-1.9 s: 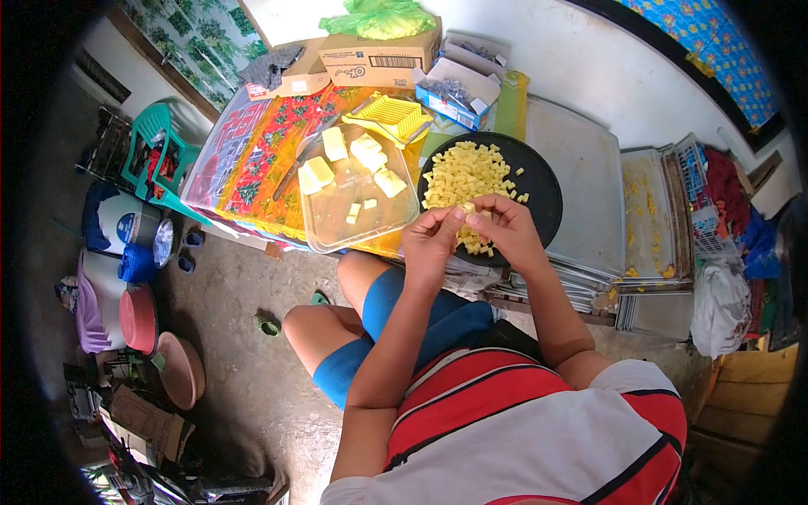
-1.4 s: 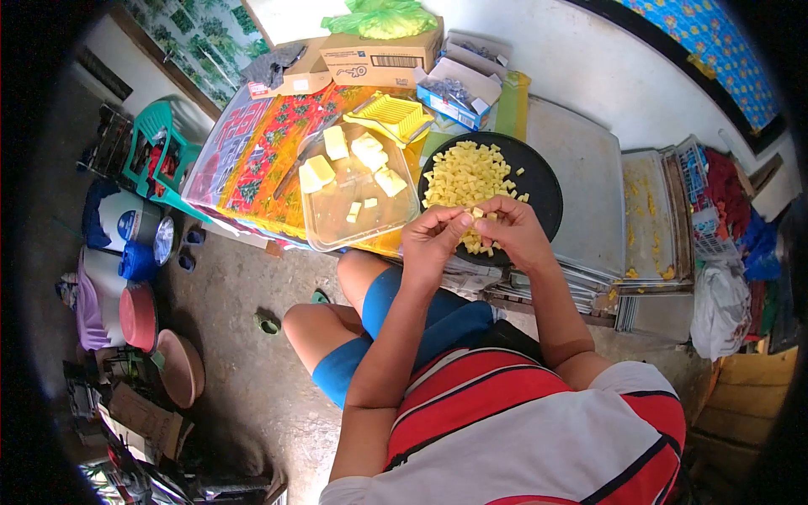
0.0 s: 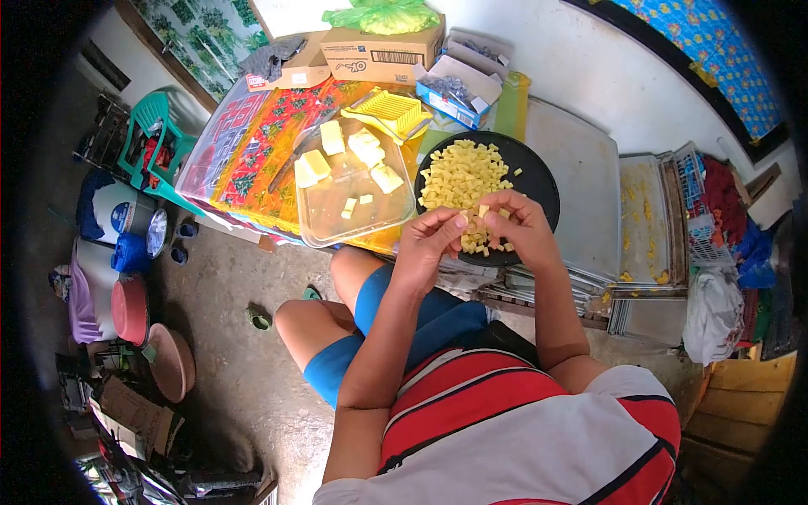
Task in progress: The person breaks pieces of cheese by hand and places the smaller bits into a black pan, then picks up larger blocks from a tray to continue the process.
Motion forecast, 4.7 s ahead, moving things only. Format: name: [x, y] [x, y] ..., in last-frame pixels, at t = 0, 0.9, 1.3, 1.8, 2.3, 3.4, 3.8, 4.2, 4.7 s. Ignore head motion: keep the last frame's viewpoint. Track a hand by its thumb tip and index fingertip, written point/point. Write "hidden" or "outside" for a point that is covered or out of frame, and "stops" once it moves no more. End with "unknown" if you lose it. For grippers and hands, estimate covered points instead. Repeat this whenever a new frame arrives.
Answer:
small yellow cheese piece: [484, 211] [448, 216] [449, 212] [453, 213] [463, 222] [444, 219] [459, 230] stops
left hand: [462, 220]/[466, 217] [442, 216]/[454, 217] [447, 217]/[452, 216] [451, 220]/[455, 216] [463, 230]/[465, 222] [440, 216]/[446, 227] [451, 225]/[460, 228] [446, 227]/[463, 233] [438, 222]/[460, 227]
right hand: [487, 217]/[481, 204] [503, 200]/[495, 187] [488, 221]/[479, 200] [476, 227]/[475, 208] [474, 235]/[470, 219] [489, 217]/[486, 194] [463, 246]/[456, 220] stops

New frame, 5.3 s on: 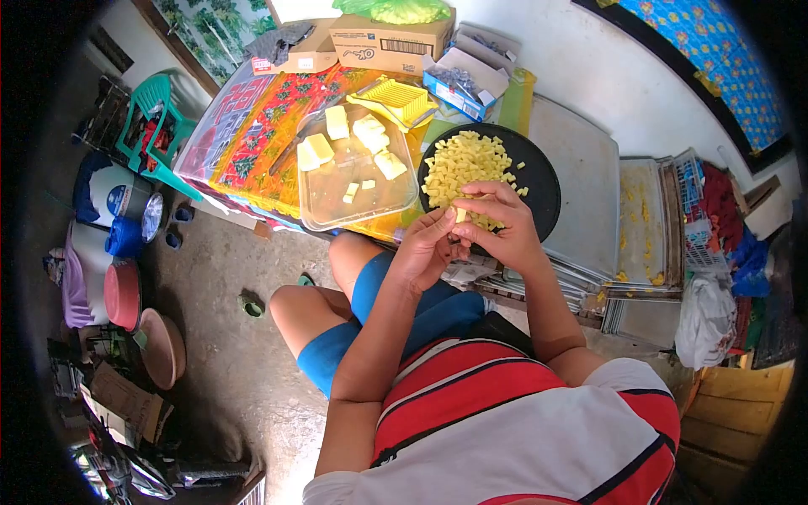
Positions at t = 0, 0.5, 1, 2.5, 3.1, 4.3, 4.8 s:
small yellow cheese chunk: [369, 183] [369, 183] [369, 183] hidden hidden [360, 184] [353, 187]
left hand: [447, 207]/[462, 216] [447, 208]/[460, 220] [421, 202]/[437, 201] [311, 221]/[315, 215] [335, 195]/[337, 195] [310, 207]/[317, 206] [318, 207]/[328, 203]
right hand: [463, 228]/[461, 203] [464, 228]/[460, 203] [505, 190]/[503, 174] [345, 198]/[342, 189] [340, 201]/[332, 183] [365, 180]/[366, 174] [359, 188]/[358, 182]

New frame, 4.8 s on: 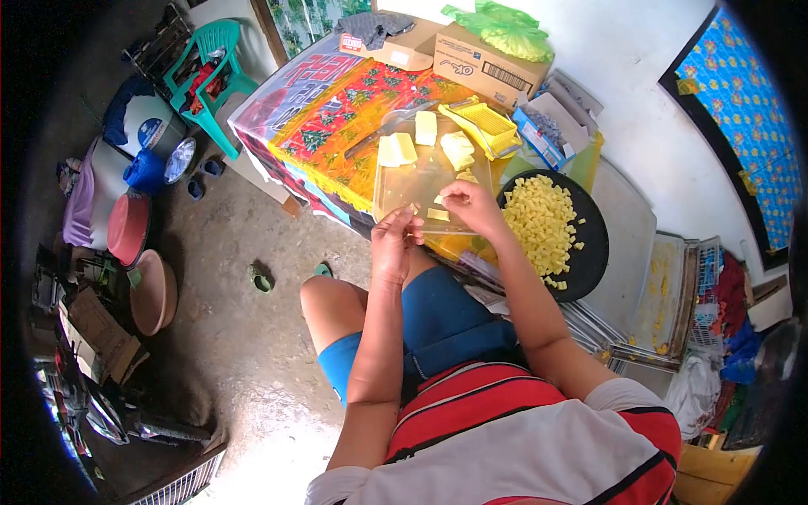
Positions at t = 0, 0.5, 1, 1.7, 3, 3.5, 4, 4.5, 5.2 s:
small yellow cheese chunk: [439, 199] [444, 213] [453, 222] [459, 223] [467, 226] [473, 227] [483, 222] [483, 244] [536, 253]
left hand: [406, 210]/[416, 208] [433, 216]/[442, 211] [445, 224]/[453, 224] [448, 225]/[456, 223] [453, 223]/[460, 231] [462, 227]/[467, 225] [448, 227]/[457, 227] [472, 243]/[486, 236] [520, 250]/[524, 261]
right hand: [444, 202]/[442, 195] [452, 213]/[447, 203] [460, 221]/[458, 211] [465, 226]/[462, 215] [471, 231]/[466, 214] [474, 235]/[468, 217] [482, 225]/[476, 206] [484, 256]/[478, 230] [534, 264]/[533, 245]

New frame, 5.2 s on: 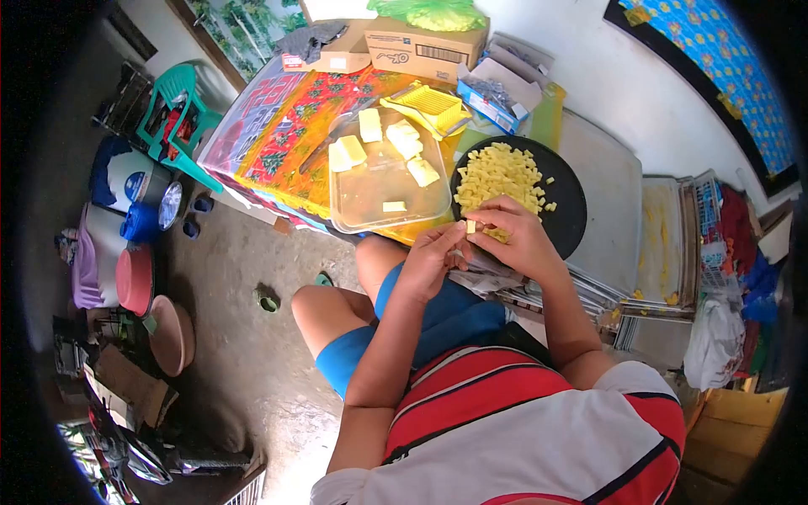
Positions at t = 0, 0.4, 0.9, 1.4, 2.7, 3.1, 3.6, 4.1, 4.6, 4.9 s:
short yellow cheese strip: [394, 206] [394, 206] [394, 206] [394, 206] [387, 204] [398, 197] [416, 198] [438, 199] [499, 176] [502, 179]
small yellow cheese chunk: [471, 226] [495, 220] hidden hidden hidden hidden hidden hidden hidden hidden
left hand: [463, 226]/[471, 236] [469, 221]/[483, 226] [445, 219]/[455, 217] [387, 217]/[393, 212] [364, 206]/[374, 212] [367, 207]/[381, 205] [390, 199]/[399, 208] [420, 199]/[433, 207] [465, 184]/[472, 185] [496, 173]/[496, 180]
right hand: [478, 238]/[473, 218] [499, 229]/[496, 210] [541, 203]/[534, 187] [449, 199]/[446, 187] [386, 210]/[378, 194] [398, 206]/[390, 189] [414, 209]/[407, 193] [444, 208]/[436, 191] [509, 179]/[502, 161] [510, 185]/[509, 168]

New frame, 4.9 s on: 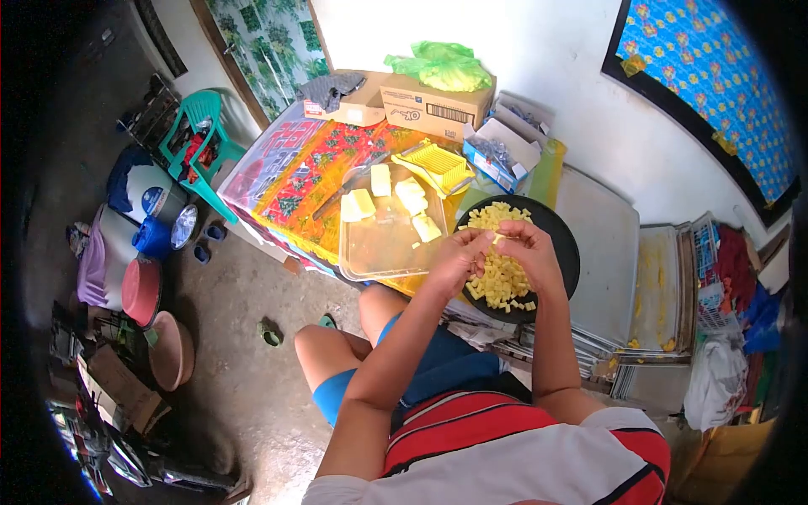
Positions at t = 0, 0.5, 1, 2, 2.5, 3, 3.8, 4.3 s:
left hand: [489, 233]/[490, 239] [481, 234]/[485, 244] [474, 235]/[483, 231] [492, 230]/[500, 231] [510, 242]/[507, 231] [516, 240]/[518, 221] [374, 253]/[367, 240] [370, 260]/[370, 252]
right hand: [501, 245]/[502, 228] [498, 239]/[498, 228] [514, 231]/[509, 221] [516, 233]/[510, 224] [528, 240]/[529, 233] [532, 243]/[532, 236] [397, 250]/[397, 234] [351, 217]/[362, 188]

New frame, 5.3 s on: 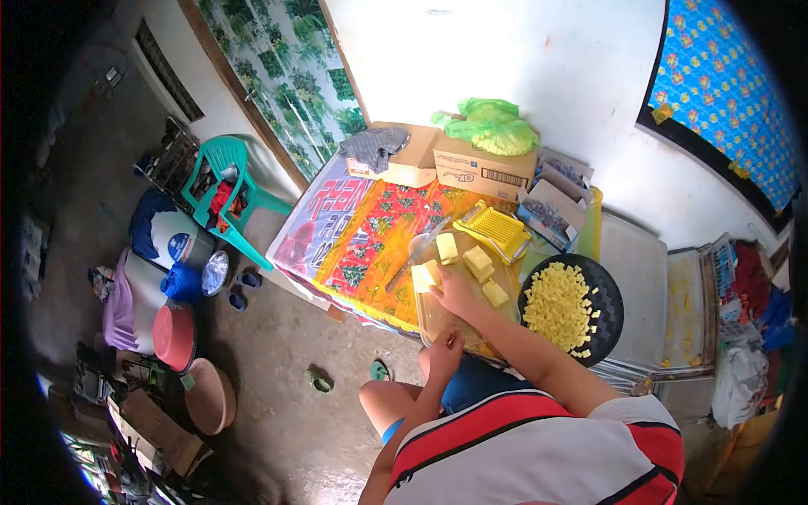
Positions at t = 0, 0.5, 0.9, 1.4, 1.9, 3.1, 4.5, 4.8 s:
large yellow cheese block: [432, 273] [433, 272] [444, 275] [451, 303] [459, 302] [461, 324] [461, 332] [464, 334]
left hand: [463, 337]/[458, 329] [456, 336]/[456, 331] [449, 328]/[452, 326] [443, 308]/[446, 305] [450, 316]/[453, 304] [448, 324]/[451, 310] [454, 349]/[455, 334] [453, 353]/[455, 336]
right hand: [433, 288]/[439, 265] [432, 289]/[439, 265] [449, 275]/[449, 266] [460, 313]/[458, 287] [465, 315]/[462, 279] [470, 326]/[462, 304] [469, 354]/[460, 312] [472, 360]/[462, 310]

